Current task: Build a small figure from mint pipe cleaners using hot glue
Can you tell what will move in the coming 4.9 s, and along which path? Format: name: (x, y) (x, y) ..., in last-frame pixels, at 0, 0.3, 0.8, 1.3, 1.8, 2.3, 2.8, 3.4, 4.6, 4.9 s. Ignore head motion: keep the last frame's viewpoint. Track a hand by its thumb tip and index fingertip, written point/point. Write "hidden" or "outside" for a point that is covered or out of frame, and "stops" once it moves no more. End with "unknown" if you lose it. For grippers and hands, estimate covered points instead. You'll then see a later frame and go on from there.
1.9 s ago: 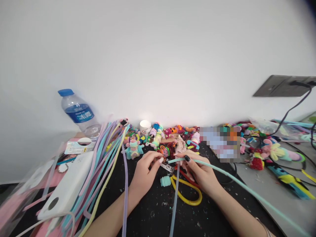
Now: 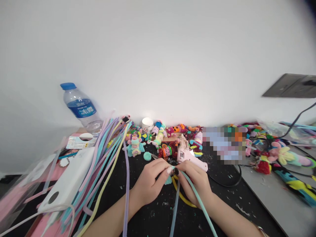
long mint pipe cleaner: (196, 192) (196, 193) (190, 197) (199, 194) (206, 203) (208, 206) (206, 206) (205, 211) (207, 210) (208, 211)
left hand: (169, 170)/(172, 176) (170, 168)/(170, 179) (170, 170)/(167, 182) (169, 167)/(168, 181) (170, 167)/(172, 176) (170, 169)/(173, 174) (170, 167)/(172, 176) (174, 171)/(169, 184) (172, 176)/(175, 179) (169, 170)/(173, 180)
right hand: (180, 173)/(173, 173) (180, 176)/(176, 181) (176, 179)/(172, 185) (180, 175)/(181, 184) (180, 171)/(180, 180) (179, 170)/(180, 179) (179, 174)/(178, 181) (178, 177)/(179, 186) (181, 174)/(184, 184) (181, 176)/(181, 184)

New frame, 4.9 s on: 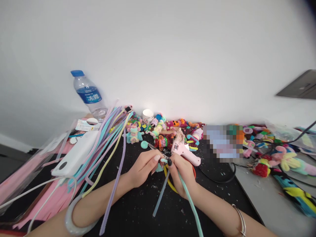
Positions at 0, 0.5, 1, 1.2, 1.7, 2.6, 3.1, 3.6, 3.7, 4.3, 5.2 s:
long mint pipe cleaner: (189, 196) (187, 197) (195, 196) (195, 195) (193, 193) (193, 195) (188, 196) (192, 194) (197, 196) (195, 194) (209, 196)
left hand: (159, 156)/(162, 167) (166, 162)/(159, 173) (164, 161)/(156, 172) (161, 157)/(158, 170) (162, 160)/(163, 165) (158, 155)/(160, 163) (164, 162)/(162, 170) (161, 162)/(162, 163) (160, 162)/(163, 163) (163, 165)/(161, 172) (164, 157)/(162, 163)

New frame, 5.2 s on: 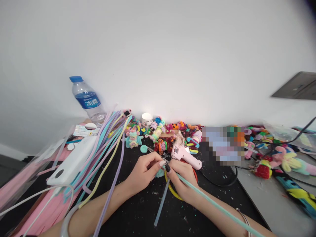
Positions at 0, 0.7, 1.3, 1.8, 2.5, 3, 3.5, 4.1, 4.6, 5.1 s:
long mint pipe cleaner: (212, 201) (220, 194) (192, 156) (226, 175) (200, 154) (199, 178) (196, 147) (194, 158) (220, 174) (209, 162)
left hand: (164, 162)/(163, 168) (163, 161)/(164, 168) (171, 178)/(164, 186) (164, 160)/(163, 163) (170, 174)/(164, 175) (165, 160)/(162, 165) (170, 171)/(165, 174) (170, 172)/(163, 176) (167, 163)/(165, 163) (168, 169)/(162, 173)
right hand: (168, 168)/(172, 180) (171, 164)/(170, 174) (172, 164)/(175, 178) (171, 162)/(167, 169) (173, 163)/(172, 175) (169, 164)/(167, 174) (174, 165)/(170, 175) (173, 166)/(169, 167) (171, 160)/(168, 168) (172, 164)/(172, 177)

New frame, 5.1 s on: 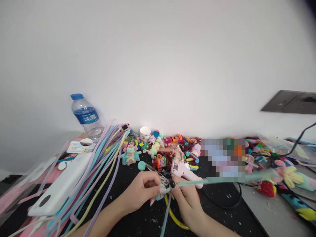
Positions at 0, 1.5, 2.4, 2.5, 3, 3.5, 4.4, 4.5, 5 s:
long mint pipe cleaner: (210, 181) (207, 181) (195, 176) (202, 179) (201, 177) (196, 174) (199, 179) (199, 179) (203, 185)
coiled mint figure body: (159, 197) (159, 197) (159, 197) (159, 197) (157, 177) (158, 177) (156, 174) stops
left hand: (168, 191)/(161, 196) (166, 188)/(164, 183) (157, 172)/(158, 178) (158, 172)/(157, 178) (162, 185)/(159, 176) (162, 183)/(155, 174) (156, 170)/(157, 166) (156, 169)/(158, 167) (161, 179)/(160, 169)
right hand: (171, 185)/(172, 200) (172, 179)/(170, 190) (174, 178)/(173, 191) (174, 177)/(172, 189) (174, 176)/(172, 187) (171, 175)/(171, 187) (169, 177)/(169, 184) (170, 176)/(169, 183) (168, 179)/(165, 184)

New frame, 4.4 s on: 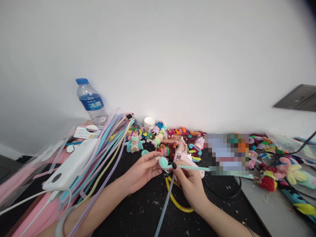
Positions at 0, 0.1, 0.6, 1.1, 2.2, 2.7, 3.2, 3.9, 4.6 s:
long mint pipe cleaner: (202, 169) (202, 169) (207, 175) (210, 181) (211, 177) (210, 174) (209, 174) (207, 170) (198, 170)
coiled mint figure body: (161, 161) (161, 161) (163, 161) (164, 163) (165, 163) (164, 163) (164, 165) (165, 169) (158, 154)
left hand: (160, 158)/(161, 155) (160, 157)/(162, 155) (165, 166)/(164, 157) (164, 169)/(165, 162) (164, 171)/(164, 163) (165, 173)/(164, 160) (165, 173)/(165, 162) (169, 178)/(166, 165) (152, 150)/(158, 148)
right hand: (173, 165)/(172, 171) (174, 165)/(172, 171) (172, 167)/(168, 171) (170, 170)/(169, 173) (172, 168)/(171, 174) (172, 168)/(170, 173) (172, 170)/(170, 172) (175, 168)/(175, 178) (174, 171)/(177, 183)

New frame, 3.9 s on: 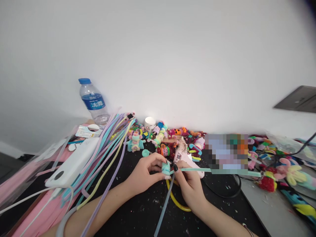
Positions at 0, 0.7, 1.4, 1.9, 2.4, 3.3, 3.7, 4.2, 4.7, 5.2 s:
long mint pipe cleaner: (207, 170) (198, 169) (197, 200) (180, 171) (167, 149) (154, 135) (157, 138) (156, 142) stops
coiled mint figure body: (165, 169) (159, 153) (157, 155) (163, 163) (149, 147) (155, 151) (159, 158) stops
pink hot glue gun: (184, 156) (184, 156) (184, 156) (184, 156) (182, 156) (209, 159) (192, 173) (191, 174) (187, 183) (189, 187)
left hand: (169, 177)/(167, 164) (153, 149)/(158, 147) (158, 157)/(159, 153) (165, 166)/(170, 163) (142, 141)/(144, 145) (153, 153)/(154, 148) (157, 160)/(161, 155) (158, 162)/(161, 157) stops
right hand: (175, 168)/(175, 177) (174, 170)/(177, 183) (166, 182)/(180, 194) (175, 166)/(172, 176) (188, 177)/(183, 164) (198, 167)/(197, 163) (188, 179)/(184, 174) (185, 181)/(183, 180) (184, 183)/(181, 177) (185, 186)/(181, 178)

